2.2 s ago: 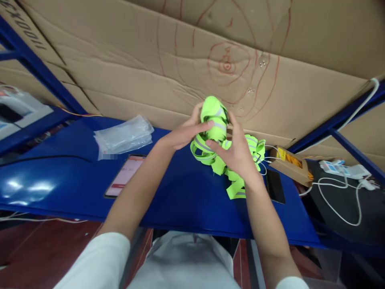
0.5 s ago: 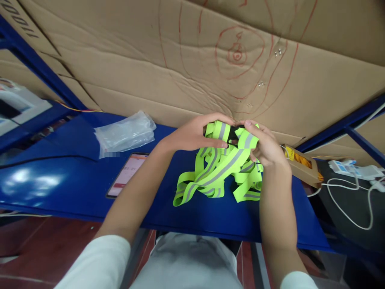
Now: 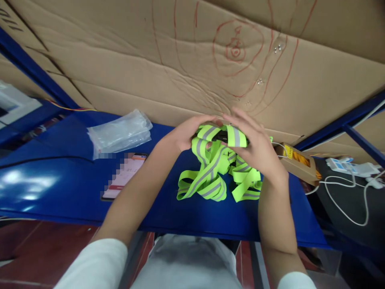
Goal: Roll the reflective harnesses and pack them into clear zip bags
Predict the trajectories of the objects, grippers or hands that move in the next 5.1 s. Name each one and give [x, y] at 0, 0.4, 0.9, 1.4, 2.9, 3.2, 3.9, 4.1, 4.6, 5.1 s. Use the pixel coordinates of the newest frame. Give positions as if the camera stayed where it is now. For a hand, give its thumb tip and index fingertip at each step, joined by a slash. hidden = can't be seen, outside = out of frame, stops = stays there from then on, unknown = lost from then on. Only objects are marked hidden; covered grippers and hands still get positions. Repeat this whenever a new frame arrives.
neon green reflective harness with black buckle: [212, 161] [212, 164] [207, 170] [212, 168] hidden [211, 179] [214, 180] [215, 182] [220, 186] [219, 185]
left hand: [220, 115]/[222, 126] [229, 144]/[235, 124] [220, 142]/[223, 135] [217, 137]/[217, 127] unknown
right hand: [224, 144]/[223, 118] [243, 115]/[228, 128] [222, 145]/[220, 119] [241, 137]/[243, 119] unknown

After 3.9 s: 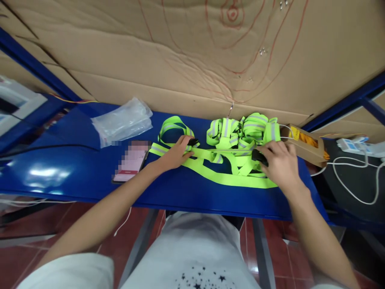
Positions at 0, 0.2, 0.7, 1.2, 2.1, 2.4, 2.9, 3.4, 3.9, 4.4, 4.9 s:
neon green reflective harness with black buckle: [215, 163] [217, 165] [221, 168] [221, 168] [219, 181] [214, 178] [219, 178] [258, 225] [232, 190] [228, 186] [216, 165]
left hand: [195, 152]/[195, 140] [193, 152]/[194, 140] [195, 156]/[201, 148] [193, 154]/[196, 145] [151, 124]/[151, 111] [197, 174]/[218, 155] [211, 177]/[229, 157] [252, 188]/[268, 136] [238, 173]/[262, 135] [252, 167]/[260, 152] [240, 116]/[223, 112]
right hand: [262, 158]/[257, 149] [275, 160]/[270, 152] [263, 166]/[260, 154] [266, 178]/[264, 170] [299, 166]/[298, 155] [245, 178]/[232, 164] [238, 176]/[225, 160] [306, 211]/[279, 212] [252, 151]/[251, 141] [251, 150]/[250, 151] [252, 172]/[232, 159]

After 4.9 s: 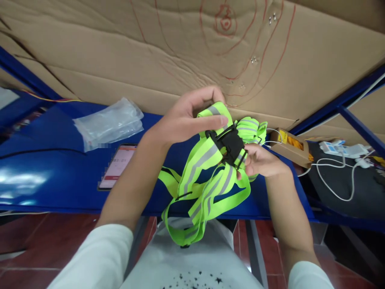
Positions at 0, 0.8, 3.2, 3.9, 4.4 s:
neon green reflective harness with black buckle: [211, 170] [259, 147] [276, 128] [268, 110] [224, 135]
left hand: [234, 124]/[218, 118] [256, 148]/[252, 85] [224, 137]/[224, 118] [185, 156]/[191, 138] [207, 118]/[236, 89]
right hand: [245, 177]/[226, 164] [280, 126]/[320, 55] [379, 100]/[380, 65] unknown

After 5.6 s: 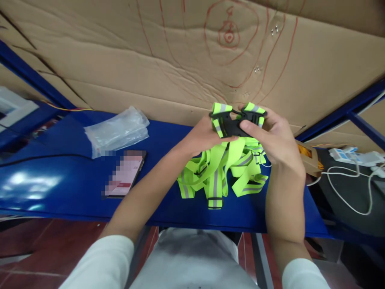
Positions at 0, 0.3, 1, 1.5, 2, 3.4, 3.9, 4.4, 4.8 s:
neon green reflective harness with black buckle: [221, 151] [234, 142] [207, 144] [219, 144] [227, 149] [182, 105] [185, 94] [203, 112] [182, 100]
left hand: [245, 137]/[242, 118] [250, 147]/[258, 139] [230, 126]/[234, 126] [233, 141]/[242, 121] [244, 112]/[259, 126] [173, 71]/[183, 71] [180, 65]/[195, 68] [200, 72]/[222, 79] [177, 61]/[206, 60]
right hand: [248, 123]/[245, 108] [258, 111]/[263, 102] [235, 157]/[225, 118] [231, 136]/[234, 106] [253, 126]/[239, 120] [212, 151]/[207, 154] [211, 166]/[210, 162] [211, 173]/[214, 162] [206, 189]/[198, 176]

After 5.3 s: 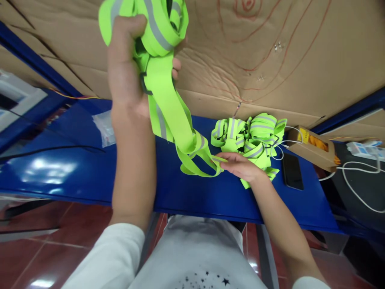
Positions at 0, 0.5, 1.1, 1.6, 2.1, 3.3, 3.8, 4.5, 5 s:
neon green reflective harness with black buckle: [161, 72] [160, 73] [137, 66] [138, 72] [142, 68] [147, 84] [135, 80] [175, 78] [174, 53]
left hand: [133, 14]/[170, 18] [127, 21]/[150, 11] [56, 7]/outside [64, 1]/outside outside [118, 26]/[131, 35] [98, 20]/[119, 10] [163, 37]/[184, 30] [168, 14]/[191, 25]
right hand: [220, 166]/[213, 158] [260, 155]/[248, 143] [248, 152]/[246, 145] [250, 147]/[252, 145] [227, 161]/[228, 147] [219, 149]/[217, 146] [224, 138]/[224, 139] [219, 141]/[219, 128] [222, 142]/[216, 140]

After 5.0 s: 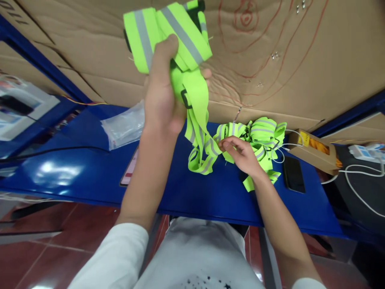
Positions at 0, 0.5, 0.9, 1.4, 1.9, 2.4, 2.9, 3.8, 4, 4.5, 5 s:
neon green reflective harness with black buckle: [180, 68] [239, 123] [247, 121] [233, 127] [248, 133] [267, 118] [239, 128] [242, 126] [240, 123] [240, 115] [248, 107]
left hand: [177, 39]/[196, 46] [260, 128]/[257, 117] [257, 139]/[258, 136] [254, 99]/[261, 112] [259, 148]/[261, 141] [259, 146]/[261, 137] [260, 111]/[260, 114] [243, 120]/[246, 113] [248, 115]/[253, 110] [244, 134]/[249, 87] [252, 118]/[248, 105]
right hand: [223, 146]/[218, 144] [252, 122]/[251, 102] [262, 112]/[265, 97] [250, 119]/[235, 105] [254, 137]/[252, 111] [265, 118]/[272, 89] [247, 123]/[236, 101] [246, 117]/[241, 100] [249, 116]/[240, 100] [259, 122]/[260, 88] [245, 117]/[252, 94]

